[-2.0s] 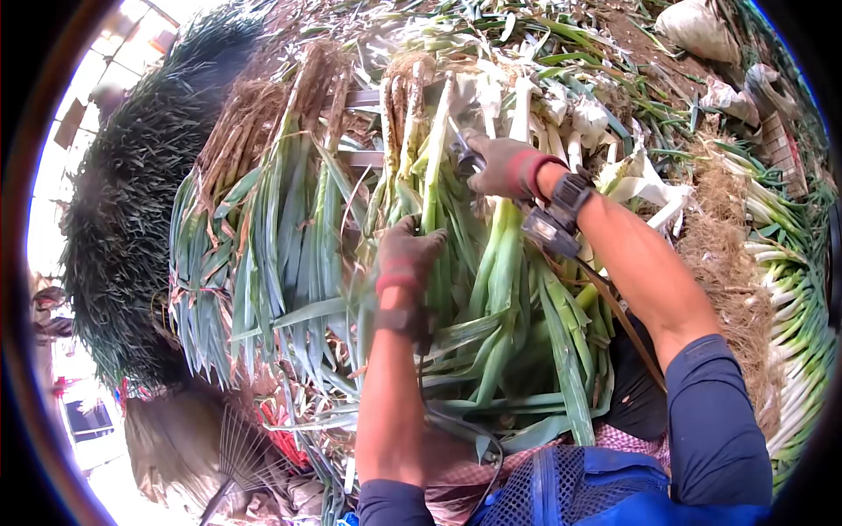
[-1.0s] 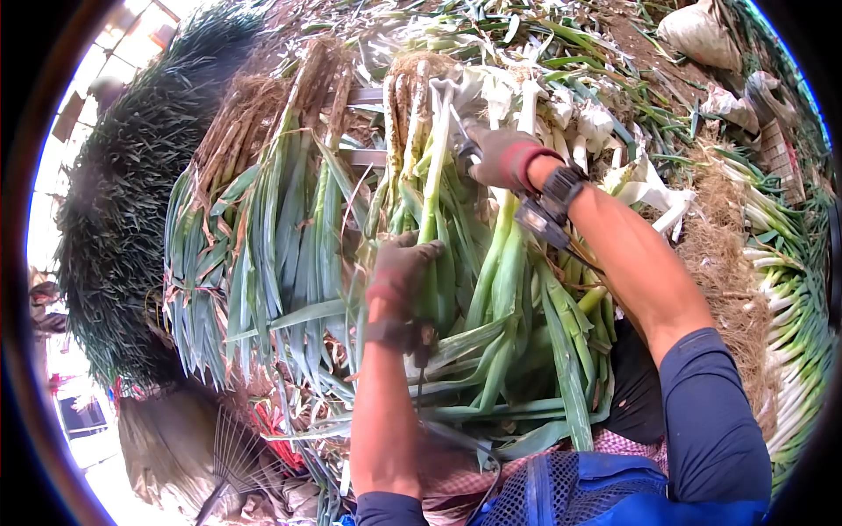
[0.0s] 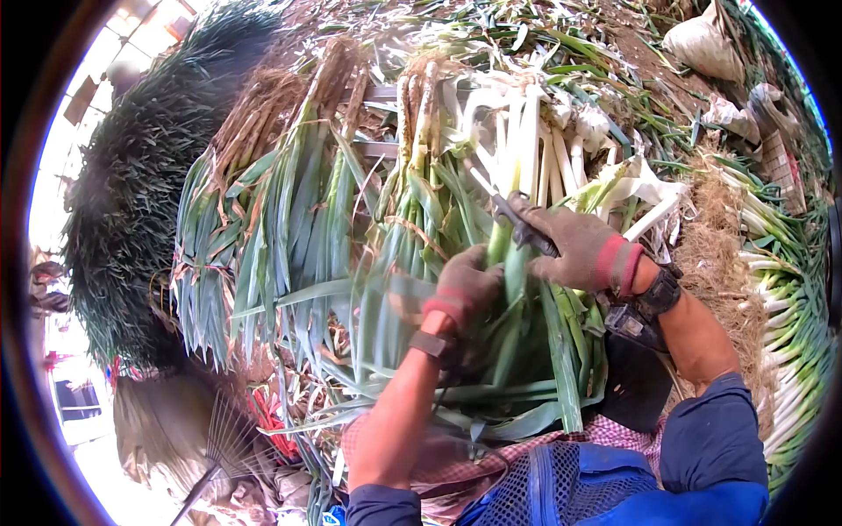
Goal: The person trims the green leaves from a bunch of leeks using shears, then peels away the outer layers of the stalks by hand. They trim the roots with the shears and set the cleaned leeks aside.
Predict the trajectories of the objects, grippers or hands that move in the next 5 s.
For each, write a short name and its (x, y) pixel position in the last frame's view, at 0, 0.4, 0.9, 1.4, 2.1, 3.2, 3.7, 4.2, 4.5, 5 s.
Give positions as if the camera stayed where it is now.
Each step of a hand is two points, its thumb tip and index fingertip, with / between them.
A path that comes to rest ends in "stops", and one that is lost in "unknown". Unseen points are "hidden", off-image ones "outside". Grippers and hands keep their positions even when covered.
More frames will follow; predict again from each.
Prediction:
dark hand tool with thin metal tip (shears): (518, 226) (476, 224) (487, 219) (500, 219) (454, 205) (441, 124) (450, 140) (460, 192) (467, 159) (472, 141)
slender leek: (501, 230) (462, 195) stops
leek with loose outer leaf: hidden hidden (420, 168) (419, 122) (408, 179) (411, 179) (412, 184) (416, 185) (420, 185) (424, 188)
left hand: (500, 261)/(497, 250) (464, 234)/(454, 229) (434, 195)/(424, 204) (404, 97)/(408, 110) (412, 190)/(393, 182) (422, 193)/(409, 196) (422, 198)/(409, 201) (423, 200)/(411, 205) (427, 199)/(413, 205) (429, 204)/(414, 208)
right hand: (531, 267)/(514, 201) (495, 248)/(480, 196) (503, 252)/(494, 199) (518, 259)/(503, 204) (473, 235)/(461, 190) (452, 141)/(446, 108) (458, 156)/(455, 117) (478, 225)/(471, 177) (477, 182)/(472, 142) (475, 161)/(475, 124)

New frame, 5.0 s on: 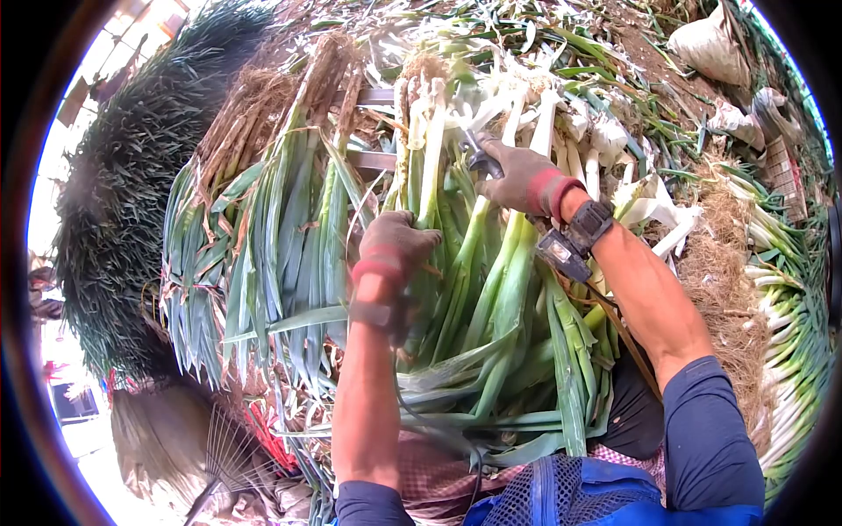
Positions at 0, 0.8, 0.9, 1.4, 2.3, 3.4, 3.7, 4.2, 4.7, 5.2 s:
dark hand tool with thin metal tip (shears): (482, 159) (523, 178) (522, 171) (502, 146) (504, 218) (551, 207) (488, 249) (438, 247) (421, 161) (443, 260)
leek with loose outer leaf: (426, 214) (460, 224) (462, 223) (468, 226) (438, 216) (480, 237) (446, 225) stops
left hand: (432, 231)/(415, 234) (470, 247)/(447, 247) (472, 249)/(449, 248) (477, 252)/(458, 251) (445, 220)/(424, 231) (499, 267)/(484, 253) (399, 249)/(393, 242) (384, 252)/(374, 246) (410, 244)/(386, 242) (409, 247)/(387, 244)
right hand: (486, 185)/(485, 138) (526, 208)/(528, 153) (524, 196)/(524, 145) (503, 167)/(503, 126) (512, 255)/(499, 194) (554, 241)/(547, 185) (503, 287)/(482, 227) (459, 278)/(442, 223) (435, 178)/(428, 143) (461, 286)/(440, 230)

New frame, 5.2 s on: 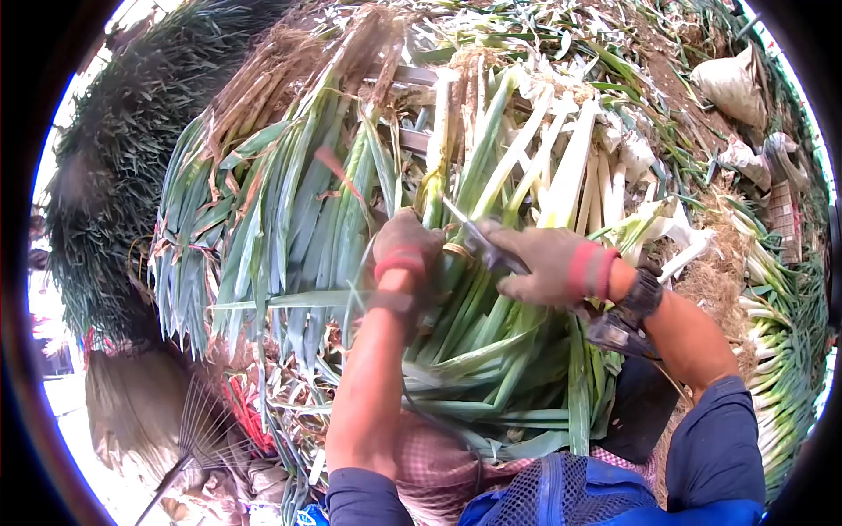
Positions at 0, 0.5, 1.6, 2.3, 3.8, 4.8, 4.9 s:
dark hand tool with thin metal tip (shears): (485, 246) (473, 165) (535, 249) (522, 178) (525, 229) stops
leek with peeling skin: (433, 210) (433, 206) (449, 214) (453, 220) (472, 228) (429, 211) (430, 204)
left hand: (439, 231)/(413, 224) (437, 229)/(415, 220) (448, 239)/(431, 233) (455, 246)/(438, 230) (514, 255)/(500, 233) (417, 196)/(403, 188) (445, 206)/(430, 197)
right hand: (504, 275)/(484, 216) (489, 193)/(480, 152) (549, 288)/(539, 221) (527, 203)/(524, 152) (544, 251)/(535, 196) (524, 253)/(521, 193) (531, 257)/(528, 198)

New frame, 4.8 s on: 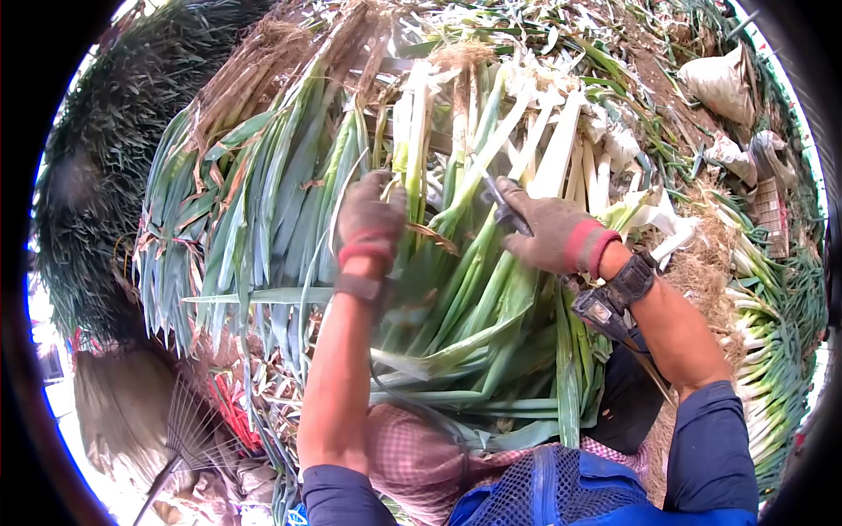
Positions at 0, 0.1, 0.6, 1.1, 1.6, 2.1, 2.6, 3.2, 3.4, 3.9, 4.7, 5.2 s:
dark hand tool with thin metal tip (shears): (505, 209) (509, 214) (529, 207) (544, 227) (520, 245) (512, 243) (516, 217) (494, 115) (517, 177) (499, 146) (515, 238) (498, 224)
thin leek: hidden hidden (457, 168) (477, 110) (469, 200) (461, 197) (458, 198) (461, 186) (464, 189) (470, 195) (501, 206) (486, 201)
left hand: (401, 184)/(387, 176) (428, 193)/(414, 184) (478, 201)/(459, 193) (424, 37)/(429, 46) (482, 224)/(478, 229) (462, 214)/(457, 218) (465, 217)/(444, 214) (462, 217)/(443, 211) (464, 217)/(451, 211) (474, 220)/(462, 214) (500, 234)/(497, 222) (488, 234)/(479, 222)
right hand: (509, 238)/(505, 180) (516, 242)/(512, 184) (536, 239)/(529, 178) (550, 257)/(541, 193) (538, 266)/(520, 211) (534, 268)/(512, 212) (529, 243)/(516, 195) (512, 137)/(499, 106) (532, 207)/(516, 165) (518, 165)/(503, 129) (542, 260)/(516, 208) (523, 245)/(501, 196)

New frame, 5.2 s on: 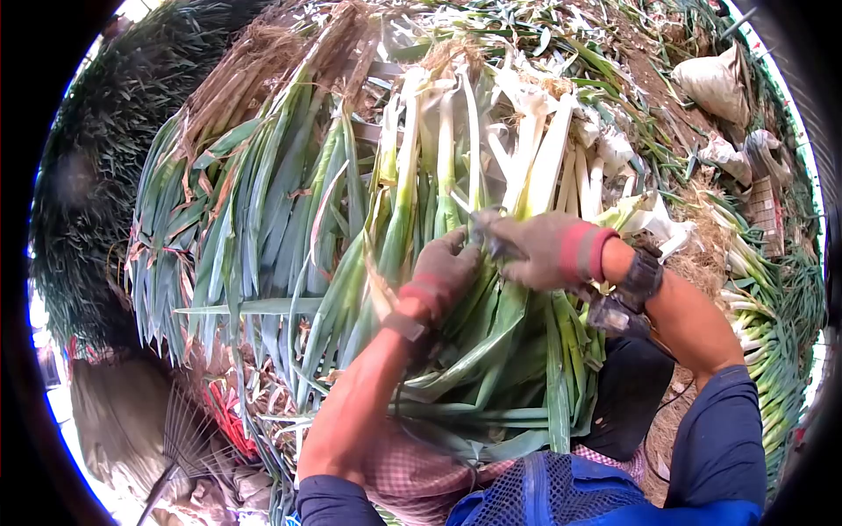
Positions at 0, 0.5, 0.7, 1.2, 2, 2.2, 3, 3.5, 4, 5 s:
dark hand tool with thin metal tip (shears): (487, 234) (469, 119) (467, 124) (486, 172) (475, 240) (458, 231) (437, 170) (445, 246) (462, 207) (451, 186)
leek with peeling skin: (401, 210) (401, 210) (401, 210) (401, 210) (428, 211) (439, 207) (409, 216) (409, 216) (425, 225) (398, 205)
thin leek: (475, 210) (459, 200) (453, 198) (467, 196) (460, 199) (460, 199) (460, 199) (460, 199) hidden hidden
left hand: (477, 243)/(468, 231) (461, 224)/(446, 212) (455, 211)/(436, 193) (465, 207)/(458, 209) (435, 239)/(415, 237) (438, 241)/(430, 235) (392, 225)/(374, 209) (383, 244)/(362, 238) (398, 254)/(383, 242) (402, 232)/(380, 215)
right hand: (512, 256)/(490, 205) (483, 137)/(475, 102) (485, 143)/(471, 107) (502, 198)/(484, 154) (490, 275)/(467, 210) (475, 263)/(460, 205) (442, 191)/(444, 148) (456, 280)/(449, 215) (466, 244)/(474, 186) (464, 210)/(459, 158)

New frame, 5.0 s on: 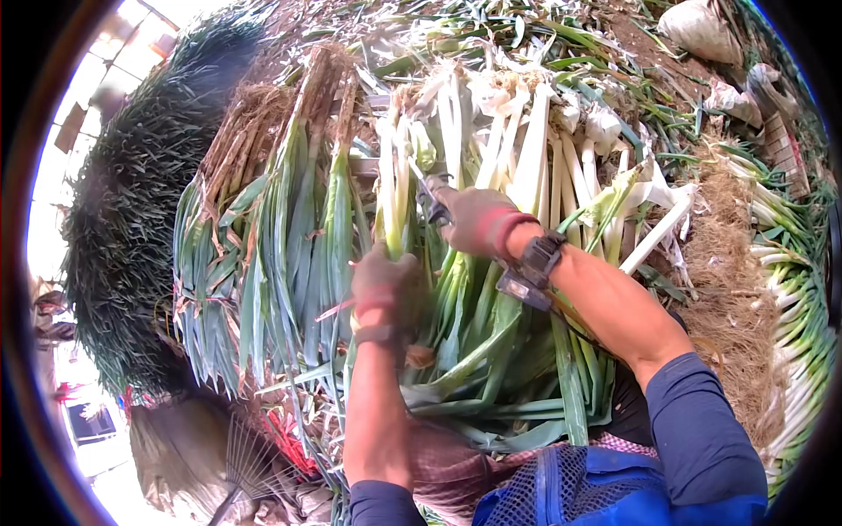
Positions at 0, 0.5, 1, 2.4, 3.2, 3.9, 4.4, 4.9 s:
dark hand tool with thin metal tip (shears): (435, 205) (438, 218) (460, 237) (586, 197) hidden hidden hidden hidden
bunch of peeled leeks: (497, 243) (497, 243) (497, 243) (489, 232) (483, 228) (444, 246) hidden hidden
left hand: (406, 253)/(386, 240) (399, 256)/(389, 242) (407, 262)/(399, 246) (458, 209)/(441, 208) (454, 198)/(461, 197) (401, 206)/(410, 193) outside/(171, 298) unknown
right hand: (450, 225)/(439, 178) (453, 240)/(442, 193) (477, 260)/(461, 206) (590, 232)/(590, 172) (501, 148)/(509, 149) (453, 171)/(430, 159) unknown

